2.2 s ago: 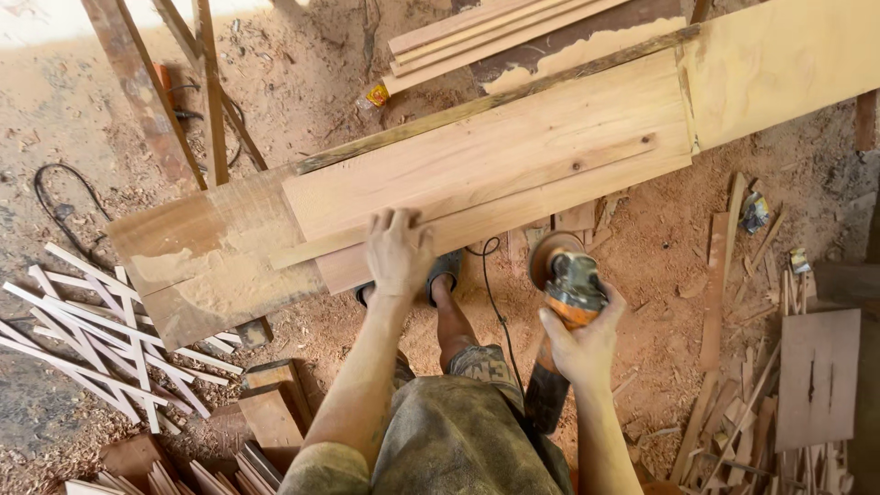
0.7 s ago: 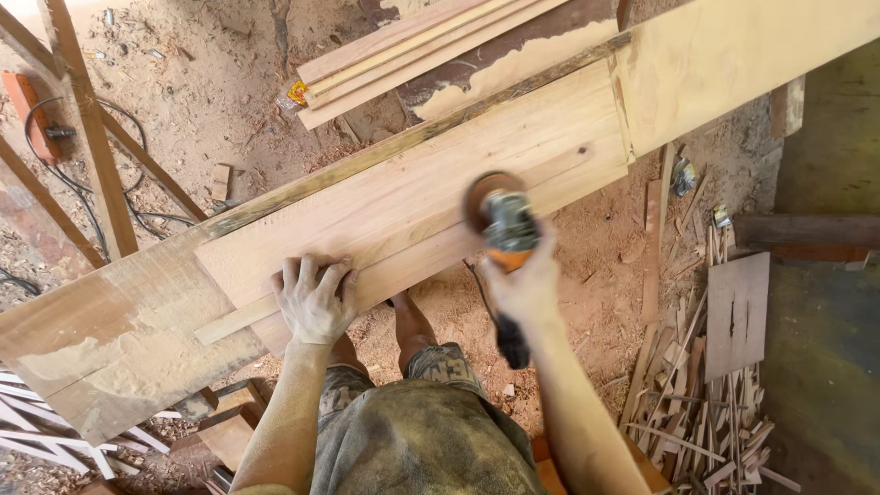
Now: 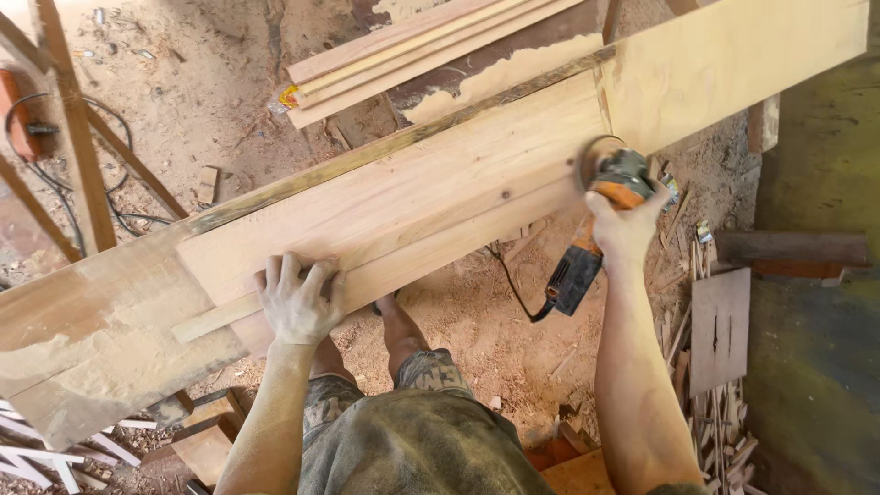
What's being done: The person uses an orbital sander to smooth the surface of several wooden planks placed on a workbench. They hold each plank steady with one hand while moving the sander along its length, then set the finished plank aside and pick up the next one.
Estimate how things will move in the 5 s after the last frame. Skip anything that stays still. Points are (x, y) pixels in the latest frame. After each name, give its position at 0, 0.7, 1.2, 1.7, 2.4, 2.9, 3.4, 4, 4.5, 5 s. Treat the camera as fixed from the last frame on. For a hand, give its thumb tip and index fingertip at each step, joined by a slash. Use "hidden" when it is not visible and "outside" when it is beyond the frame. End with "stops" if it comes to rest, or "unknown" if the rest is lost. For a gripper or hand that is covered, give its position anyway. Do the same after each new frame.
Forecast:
orange and black disc sander: (612, 199) (455, 302) (488, 277) (604, 211) (437, 296) (552, 239) (469, 264) (601, 203) (568, 324) (538, 343)
thin pale wood strip with knots: (385, 245) (402, 248) (395, 252) (395, 257) (394, 256) (394, 249) (400, 247) (392, 250) (398, 246) (305, 214)
left hand: (340, 270)/(334, 261) (344, 283)/(333, 269) (342, 285)/(333, 277) (342, 285)/(332, 277) (329, 289)/(332, 276) (326, 295)/(332, 275) (327, 293)/(329, 274) (330, 292)/(332, 272) (430, 234)/(424, 216) (346, 205)/(356, 215)
right hand: (592, 191)/(653, 168) (437, 319)/(480, 276) (472, 289)/(509, 243) (578, 208)/(639, 184) (427, 317)/(458, 267) (533, 246)/(582, 213) (458, 280)/(499, 232) (576, 210)/(637, 174) (548, 328)/(599, 308) (517, 350)/(566, 331)

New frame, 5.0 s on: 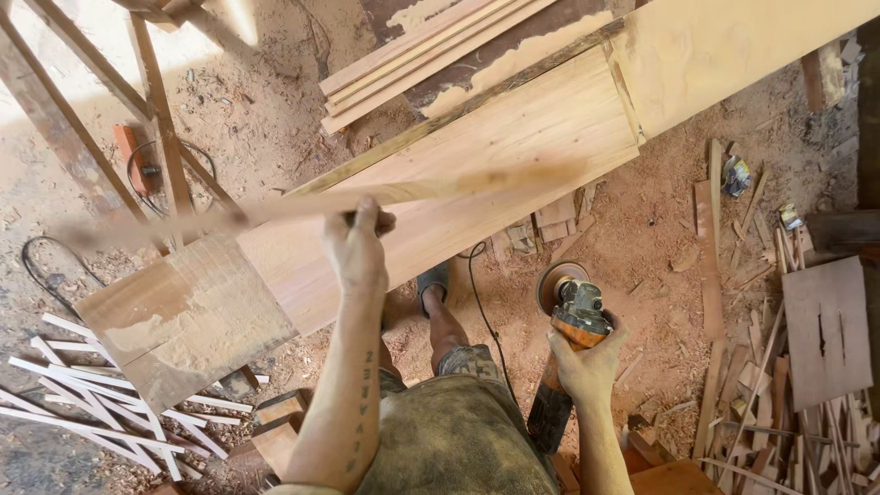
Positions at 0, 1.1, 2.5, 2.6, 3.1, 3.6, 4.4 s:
orange and black disc sander: (577, 326) (548, 228) (617, 184) (643, 171) (584, 314) (530, 273) (536, 307)
thin pale wood strip with knots: (337, 201) (408, 231) (410, 233) (413, 232) (386, 224) (279, 262) (390, 236)
left hand: (371, 192)/(381, 200) (387, 246)/(380, 234) (386, 244)/(381, 236) (388, 245)/(381, 230) (342, 248)/(341, 251) (241, 332)/(236, 331) (354, 259)/(358, 245)
right hand: (554, 332)/(608, 313) (530, 243)/(574, 196) (589, 184)/(655, 146) (614, 167)/(694, 136) (565, 310)/(623, 291) (508, 271)/(563, 251) (513, 312)/(575, 286)

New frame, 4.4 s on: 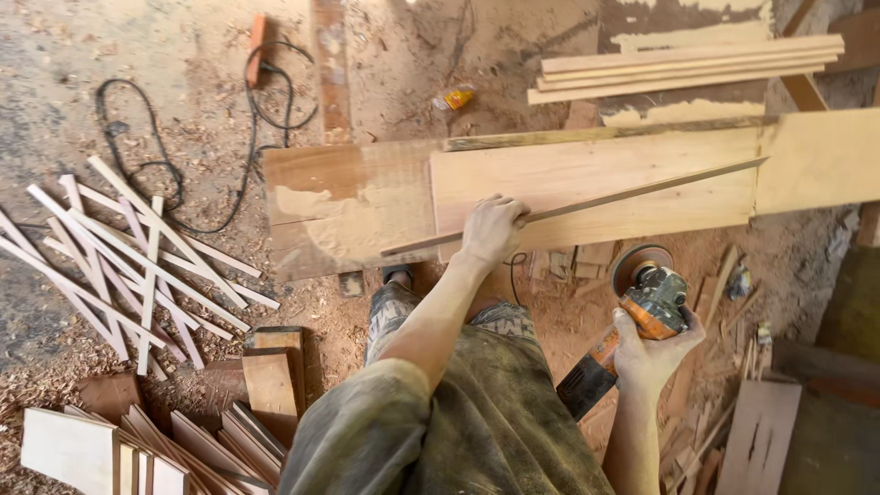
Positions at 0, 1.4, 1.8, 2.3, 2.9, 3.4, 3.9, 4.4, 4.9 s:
orange and black disc sander: (643, 313) (550, 263) (628, 253) (520, 265) (656, 245) (633, 302) (508, 279) (622, 262) (529, 267)
thin pale wood strip with knots: (575, 206) (585, 236) (577, 235) (583, 237) (574, 238) (575, 239) (575, 241) (567, 244) (578, 243)
left hand: (531, 214)/(536, 204) (451, 240)/(436, 237) (450, 240)/(432, 240) (448, 239)/(432, 239) (449, 238)/(434, 236) (455, 241)/(452, 237) (457, 247)/(454, 240) (456, 252)/(452, 247) (452, 252)/(448, 245)
right hand: (623, 310)/(684, 307) (535, 276)/(577, 242) (604, 257)/(654, 234) (512, 277)/(553, 240) (635, 247)/(690, 229) (611, 304)/(667, 293) (496, 296)/(535, 260) (599, 266)/(650, 243) (519, 284)/(560, 249)

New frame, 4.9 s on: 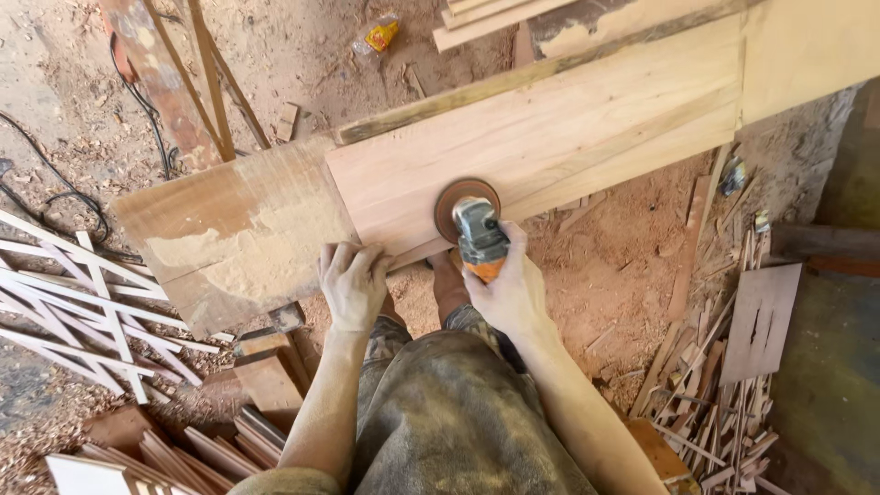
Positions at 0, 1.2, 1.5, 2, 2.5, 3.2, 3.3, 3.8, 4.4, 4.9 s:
orange and black disc sander: (481, 247) (614, 211) (592, 196) (659, 177) (691, 200) (599, 295) (596, 293) (537, 235) (621, 183) (734, 133)
thin pale wood strip with knots: (550, 179) (58, 259) (10, 271) stops
thin pinkish wood strip: hidden outside outside outside outside (544, 147) (540, 157) (525, 157) (513, 167) (504, 175)
left hand: (390, 250)/(382, 244) (108, 473)/(103, 472) (163, 367)/(165, 367) (471, 42)/(460, 8) outside/(490, 10) (380, 225)/(395, 223) (369, 220)/(376, 217) (453, 195)/(445, 168) (440, 201)/(439, 181) (436, 202)/(433, 187)
right hand: (474, 269)/(513, 220) (587, 217)/(662, 181) (565, 201)/(640, 171) (632, 185)/(698, 162) (670, 198)/(719, 193) (571, 302)/(639, 285) (566, 299)/(634, 281) (512, 250)/(566, 210) (596, 194)/(651, 151) (708, 131)/(777, 104)

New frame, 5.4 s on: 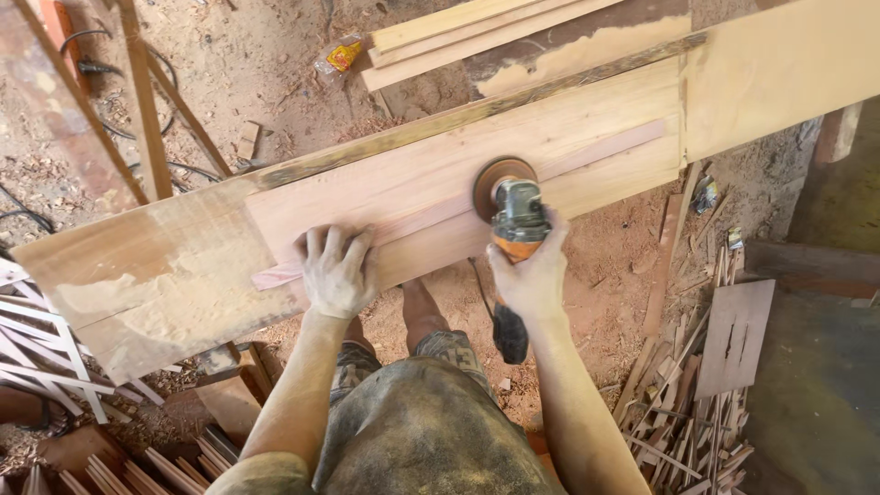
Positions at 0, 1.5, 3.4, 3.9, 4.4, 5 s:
orange and black disc sander: (518, 231) (556, 253) (440, 254) (554, 252) (654, 250) (630, 289)
thin pinkish wood strip: (461, 205) (467, 194) (486, 205) (403, 214) (498, 184) (449, 184)
left hand: (378, 242)/(374, 223) (387, 237)/(376, 219) (358, 234)/(362, 205) (389, 239)/(379, 213) (480, 193)/(478, 175) (469, 165)/(473, 167)
right hand: (496, 246)/(548, 205) (535, 272)/(584, 233) (427, 279)/(469, 232) unknown

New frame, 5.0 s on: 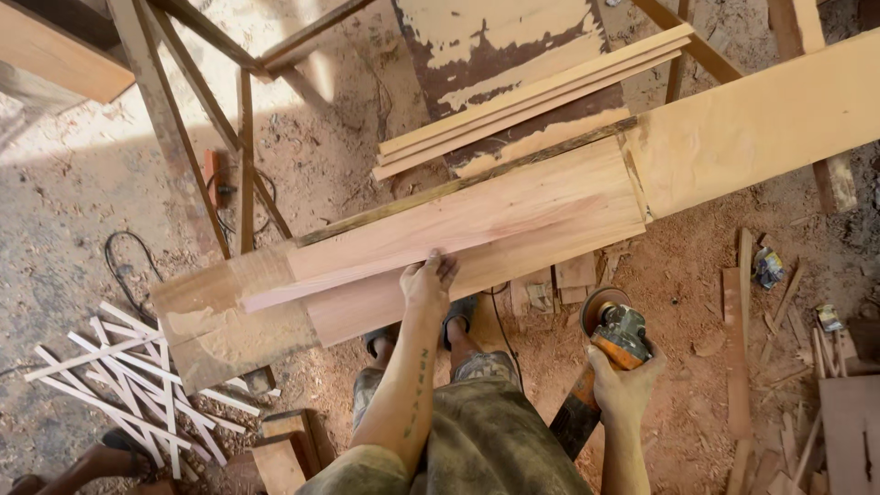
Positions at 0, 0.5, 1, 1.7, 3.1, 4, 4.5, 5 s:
orange and black disc sander: (616, 348) (513, 305) (540, 265) (557, 254) (499, 292) (609, 240) (588, 246) (632, 317)
thin pinkish wood strip: (433, 254) (432, 261) (427, 267) (432, 265) (432, 267) (435, 267) (432, 270) (402, 270)
left hand: (436, 235)/(441, 237) (407, 276)/(403, 260) (408, 279)/(403, 270) (408, 279)/(405, 268) (412, 282)/(409, 268) (414, 278)/(409, 268) (413, 277)/(408, 264) (363, 288)/(359, 281)
right hand: (594, 348)/(648, 342) (494, 322)/(537, 285) (524, 280)/(563, 242) (539, 267)/(584, 233) (491, 315)/(522, 274) (585, 244)/(642, 216) (563, 249)/(615, 216) (603, 306)/(667, 295)

